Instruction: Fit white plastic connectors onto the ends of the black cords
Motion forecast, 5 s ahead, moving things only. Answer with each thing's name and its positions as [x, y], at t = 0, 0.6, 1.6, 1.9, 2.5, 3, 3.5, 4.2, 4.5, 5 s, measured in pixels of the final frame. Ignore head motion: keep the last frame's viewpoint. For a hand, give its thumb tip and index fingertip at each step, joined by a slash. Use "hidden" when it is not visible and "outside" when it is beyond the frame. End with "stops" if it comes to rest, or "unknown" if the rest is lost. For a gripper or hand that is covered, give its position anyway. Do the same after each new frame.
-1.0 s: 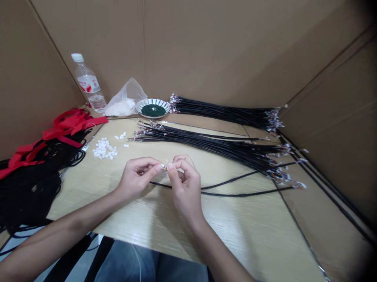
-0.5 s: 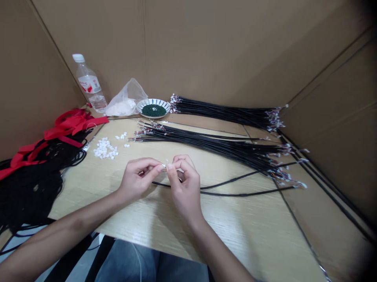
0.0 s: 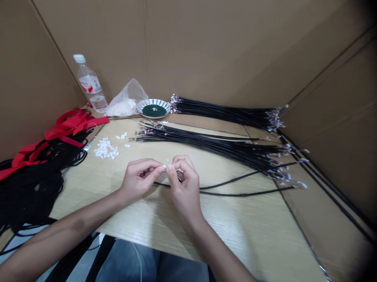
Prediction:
small white plastic connector: [164, 167] [162, 162] [161, 159] [163, 158] [167, 156] [163, 158] [165, 157] [160, 164] stops
left hand: [164, 167]/[164, 172] [163, 161]/[163, 168] [165, 163]/[162, 166] [168, 169]/[164, 173] [166, 163]/[164, 166] [166, 166]/[162, 173] [169, 175]/[163, 178] [163, 159]/[158, 172] [165, 164]/[160, 170] [164, 164]/[163, 167]
right hand: [169, 164]/[168, 175] [169, 161]/[166, 171] [166, 162]/[164, 165] [167, 160]/[166, 163] [170, 158]/[169, 161] [166, 160]/[166, 163] [168, 158]/[168, 162] [162, 162]/[161, 168] [163, 161]/[163, 166] [166, 161]/[165, 167]

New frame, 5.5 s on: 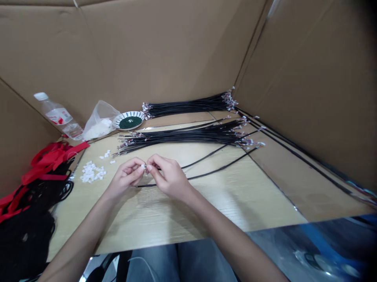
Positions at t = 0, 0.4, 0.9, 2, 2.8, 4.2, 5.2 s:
right hand: [150, 167]/[149, 172] [153, 170]/[151, 177] [155, 174]/[152, 179] [150, 168]/[150, 170] stops

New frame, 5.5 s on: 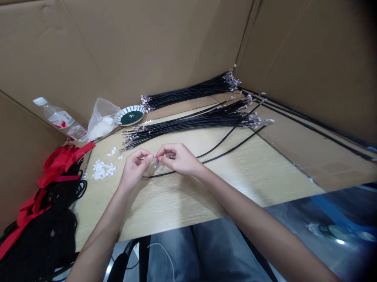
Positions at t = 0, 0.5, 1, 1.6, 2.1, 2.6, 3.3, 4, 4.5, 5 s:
left hand: [154, 155]/[152, 159] [154, 155]/[151, 160] [152, 154]/[148, 161] [150, 154]/[145, 162] [150, 152]/[148, 161] [150, 152]/[149, 162] [150, 153]/[148, 162] [151, 154]/[147, 162] [151, 154]/[147, 163] [149, 157]/[146, 166]
right hand: [158, 159]/[157, 161] [158, 160]/[157, 162] [158, 159]/[156, 158] [159, 159]/[156, 159] [158, 158]/[156, 158] [159, 159]/[155, 164] [158, 166]/[155, 169] [157, 164]/[156, 166] [154, 162]/[156, 164] [152, 166]/[156, 168]

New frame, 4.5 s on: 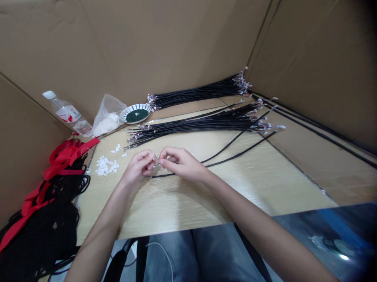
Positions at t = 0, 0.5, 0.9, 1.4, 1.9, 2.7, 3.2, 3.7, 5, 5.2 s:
black cord with thin wire ends: [217, 154] [216, 152] [214, 150] [216, 153] [215, 154] [214, 155] [214, 155] [209, 150] stops
left hand: [156, 154]/[151, 163] [155, 157]/[151, 165] [157, 159]/[149, 169] [156, 158]/[150, 169] [157, 158]/[153, 169] [155, 157]/[151, 167] [158, 158]/[152, 168] stops
right hand: [159, 162]/[161, 165] [158, 166]/[161, 168] [160, 167]/[163, 171] [160, 167]/[158, 168] [160, 166]/[157, 173] [159, 170]/[161, 174] [162, 160]/[159, 163] [163, 164]/[158, 167] [160, 166]/[159, 169] [160, 165]/[160, 169]

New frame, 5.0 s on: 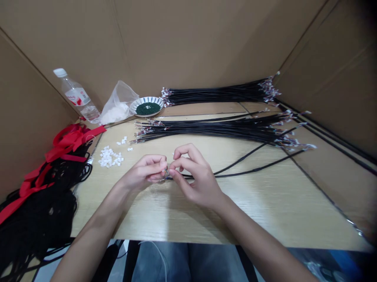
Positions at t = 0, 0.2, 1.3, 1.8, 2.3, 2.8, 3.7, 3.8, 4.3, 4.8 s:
black cord with thin wire ends: [232, 165] [233, 165] [237, 165] [241, 167] [241, 167] [240, 168] [241, 169] [240, 169] [244, 170] [246, 171]
small white plastic connector: [167, 167] [167, 167] [159, 158] [162, 153] [163, 152] [162, 153] [161, 155] stops
left hand: [169, 164]/[159, 172] [171, 163]/[160, 172] [163, 150]/[159, 162] [162, 164]/[159, 164] [161, 160]/[159, 162] [163, 157]/[157, 163] [163, 156]/[160, 160] [166, 161]/[162, 163] [168, 161]/[165, 163] [163, 151]/[161, 164]
right hand: [172, 170]/[170, 173] [171, 169]/[170, 172] [170, 165]/[169, 169] [171, 161]/[171, 167] [172, 161]/[172, 166] [171, 162]/[171, 167] [170, 164]/[170, 168] [170, 164]/[170, 168] [167, 164]/[165, 163] [166, 163]/[166, 166]

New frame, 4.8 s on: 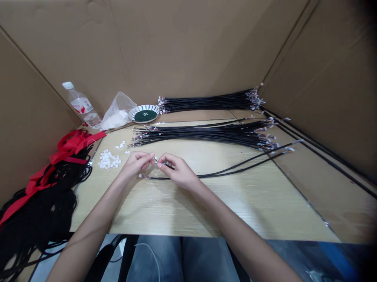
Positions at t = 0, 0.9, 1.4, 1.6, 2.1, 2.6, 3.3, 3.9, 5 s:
small white plastic connector: [156, 157] [156, 161] [157, 161] [157, 162] [158, 161] [160, 163] [158, 158] [157, 156] [154, 167]
left hand: [156, 153]/[154, 165] [157, 161]/[154, 167] [157, 161]/[153, 167] [158, 161]/[153, 168] [158, 161]/[155, 168] [162, 162]/[157, 169] [159, 158]/[159, 164] [158, 157]/[159, 160] [158, 160]/[158, 163]
right hand: [158, 164]/[158, 167] [158, 164]/[159, 167] [158, 165]/[159, 168] [159, 165]/[160, 168] [162, 165]/[159, 166] [163, 165]/[160, 167] [166, 159]/[166, 156] [165, 159]/[165, 156] [161, 163]/[160, 164]

